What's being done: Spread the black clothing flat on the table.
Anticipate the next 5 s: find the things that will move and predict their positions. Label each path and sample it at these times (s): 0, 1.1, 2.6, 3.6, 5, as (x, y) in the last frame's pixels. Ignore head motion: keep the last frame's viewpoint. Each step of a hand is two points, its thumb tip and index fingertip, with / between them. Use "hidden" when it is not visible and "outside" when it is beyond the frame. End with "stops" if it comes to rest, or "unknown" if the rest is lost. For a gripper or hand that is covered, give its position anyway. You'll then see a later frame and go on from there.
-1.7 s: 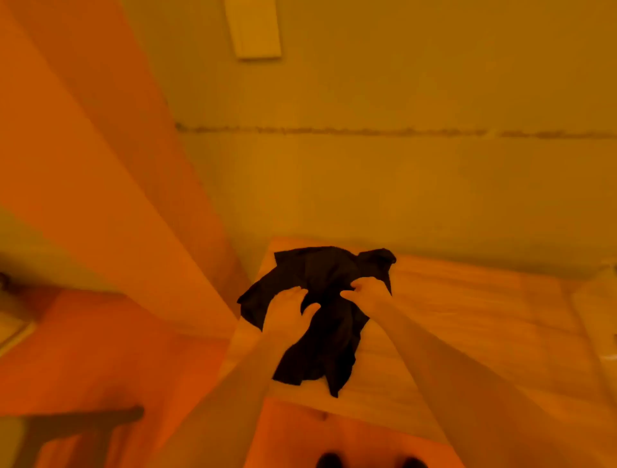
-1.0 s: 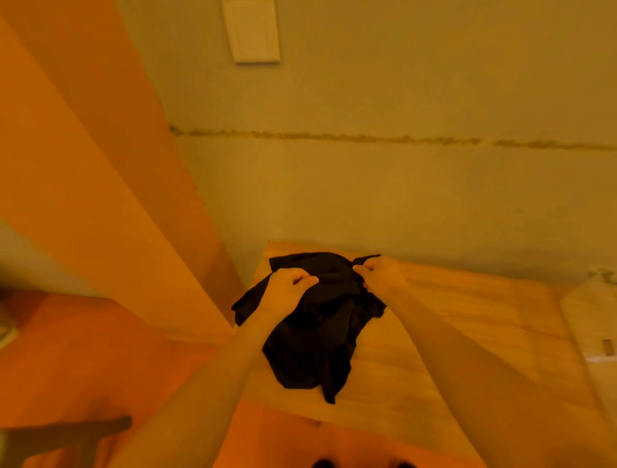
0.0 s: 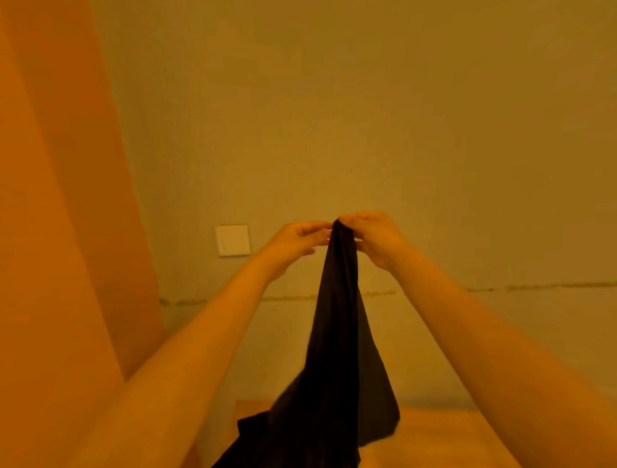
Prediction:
black sleeveless shirt: (345, 357) (363, 342) (376, 293) (425, 294) (452, 294)
left hand: (329, 231)/(333, 226) (359, 217)/(370, 216) (268, 185)/(268, 189) (326, 201)/(320, 199) (343, 226)/(341, 227)
right hand: (338, 217)/(334, 224) (348, 222)/(349, 230) (507, 197)/(514, 197) (523, 194)/(521, 192) (534, 206)/(534, 205)

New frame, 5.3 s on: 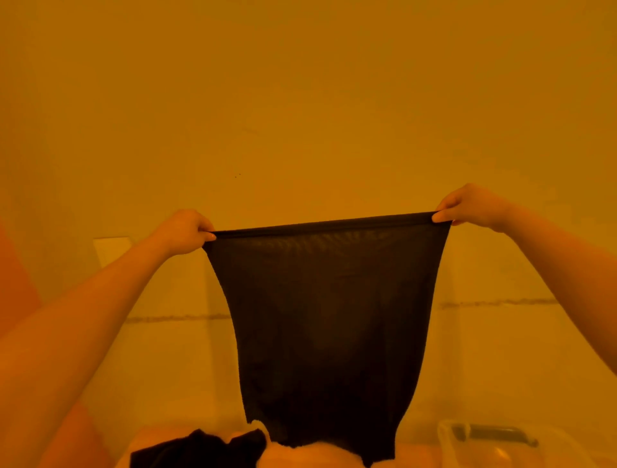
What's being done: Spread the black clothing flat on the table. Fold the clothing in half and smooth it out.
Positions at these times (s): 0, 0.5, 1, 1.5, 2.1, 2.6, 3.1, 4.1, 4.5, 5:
black sleeveless shirt: (326, 333) (337, 323) (313, 432) outside outside outside outside outside outside outside
left hand: (210, 234)/(208, 238) (219, 231)/(225, 232) (172, 387)/(182, 387) outside outside (234, 419)/(237, 419) outside outside outside outside
right hand: (434, 219)/(434, 219) (441, 219)/(437, 217) (498, 412)/(488, 403) outside outside (416, 423)/(416, 425) outside outside outside outside

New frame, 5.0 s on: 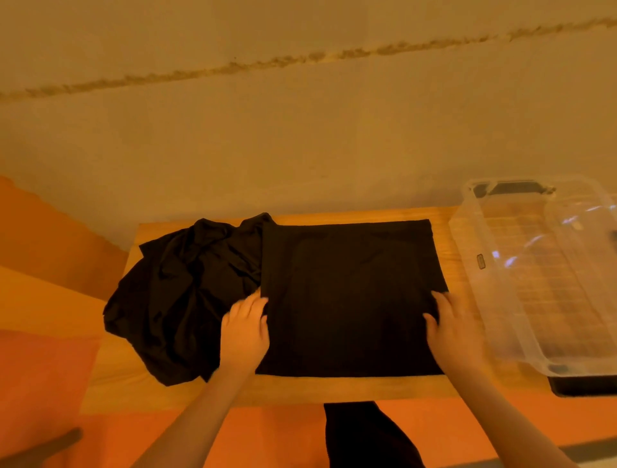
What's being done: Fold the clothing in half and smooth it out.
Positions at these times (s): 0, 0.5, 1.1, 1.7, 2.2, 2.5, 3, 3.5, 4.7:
black sleeveless shirt: (350, 299) (362, 295) (356, 306) (354, 328) (373, 326) (367, 329) (355, 384) (348, 300) (357, 327)
left hand: (264, 322)/(265, 303) (247, 260)/(236, 239) (298, 381)/(287, 346) (261, 427)/(277, 405) (212, 251)/(215, 242) (170, 258)/(181, 244) (204, 302)/(213, 305) (279, 230)/(278, 236) (292, 432)/(287, 388)
right hand: (426, 315)/(435, 293) (383, 277)/(387, 259) (432, 381)/(437, 345) (487, 439)/(451, 394) (542, 283)/(529, 275) outside/(602, 279) (572, 304)/(561, 298) (421, 222)/(420, 224) (426, 415)/(429, 372)

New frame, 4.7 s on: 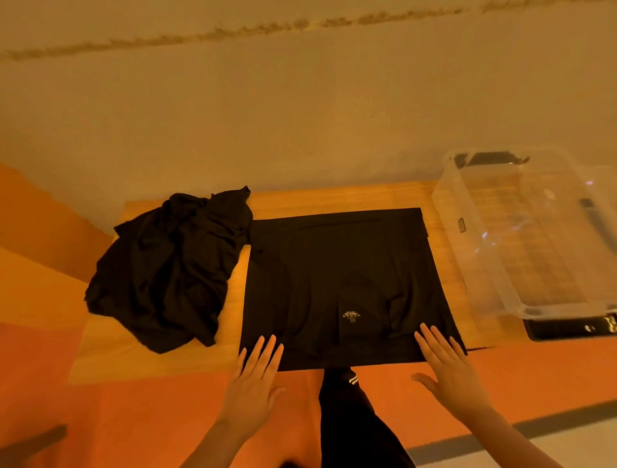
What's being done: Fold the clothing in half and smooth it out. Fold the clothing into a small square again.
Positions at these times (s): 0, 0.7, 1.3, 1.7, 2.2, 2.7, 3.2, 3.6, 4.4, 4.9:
black sleeveless shirt: (345, 290) (345, 295) (344, 289) (341, 289) (337, 277) (336, 264) (349, 260) (348, 254) (334, 260) (335, 269)
left hand: (284, 390)/(278, 351) (247, 403)/(265, 372) (260, 342)/(262, 337) (240, 341)/(246, 337) (242, 283)/(244, 288) (252, 229)/(246, 221) (325, 252)/(314, 230) (340, 244)/(328, 216) (341, 340)/(340, 310) (326, 373)/(344, 342)
right hand: (412, 366)/(415, 328) (395, 371)/(404, 323) (335, 370)/(322, 346) (431, 367)/(404, 349) (427, 279)/(421, 277) (417, 225)/(420, 222) (388, 259)/(397, 246) (399, 286)/(407, 270) (369, 343)/(367, 310) (385, 351)/(380, 347)

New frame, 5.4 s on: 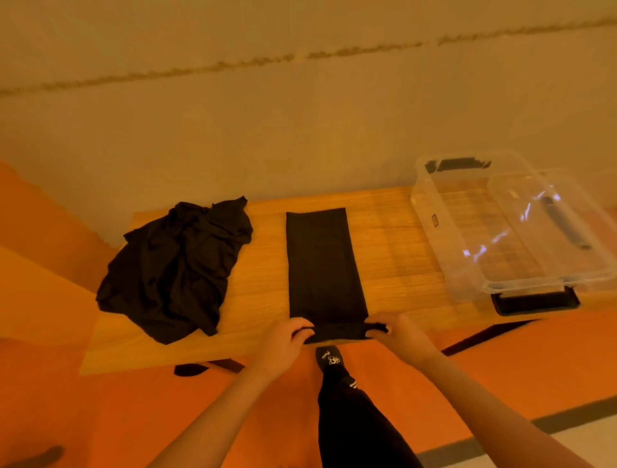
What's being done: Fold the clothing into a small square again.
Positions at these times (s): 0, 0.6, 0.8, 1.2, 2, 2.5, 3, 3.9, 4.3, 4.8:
black sleeveless shirt: (324, 275) (324, 320) (325, 305) (326, 284) (325, 274) (327, 273) (324, 268) (323, 308) (326, 290) (324, 282)
left hand: (312, 326)/(317, 320) (286, 343)/(295, 344) (291, 303)/(299, 304) (299, 244)/(302, 244) (299, 228)/(298, 228) (322, 264)/(323, 255) (315, 303)/(310, 275) (294, 349)/(306, 342) (305, 287)/(306, 285) (301, 260)/(292, 266)
right hand: (366, 329)/(358, 321) (364, 351)/(360, 348) (359, 307)/(354, 306) (348, 245)/(345, 244) (349, 236)/(350, 238) (337, 257)/(339, 246) (334, 280)/(340, 263) (356, 358)/(344, 343) (351, 285)/(350, 283) (347, 268)/(353, 263)

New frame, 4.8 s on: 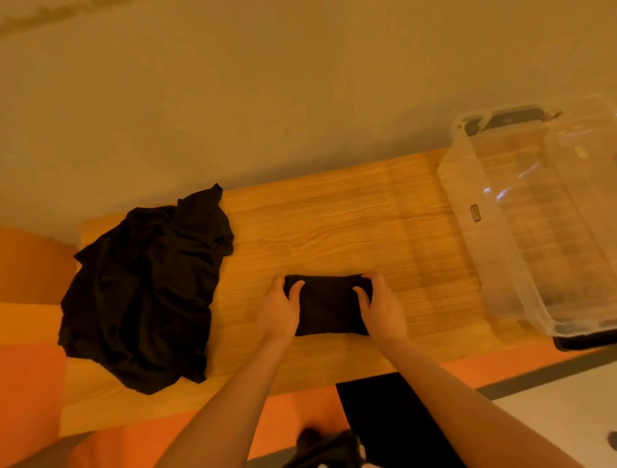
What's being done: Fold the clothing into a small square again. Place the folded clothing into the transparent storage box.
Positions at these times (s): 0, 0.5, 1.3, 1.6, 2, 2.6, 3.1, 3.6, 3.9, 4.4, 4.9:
black sleeveless shirt: (329, 304) (326, 304) (326, 299) (378, 261) (421, 218) (425, 203) stops
left hand: (298, 277)/(288, 280) (290, 284)/(282, 280) (324, 312)/(312, 272) (302, 293)/(286, 259) (297, 291)/(283, 263) (297, 290)/(283, 261) (353, 251)/(345, 235) (411, 233)/(402, 231) (407, 241)/(395, 234) (417, 241)/(410, 230) (422, 239)/(417, 241)
right hand: (357, 285)/(364, 273) (355, 273)/(362, 268) (336, 298)/(343, 281) (387, 267)/(403, 248) (388, 238)/(397, 211) (389, 203)/(411, 175) (432, 249)/(462, 233) (459, 235)/(453, 237) (453, 229)/(450, 239) (461, 231)/(455, 239) (452, 239)/(446, 247)

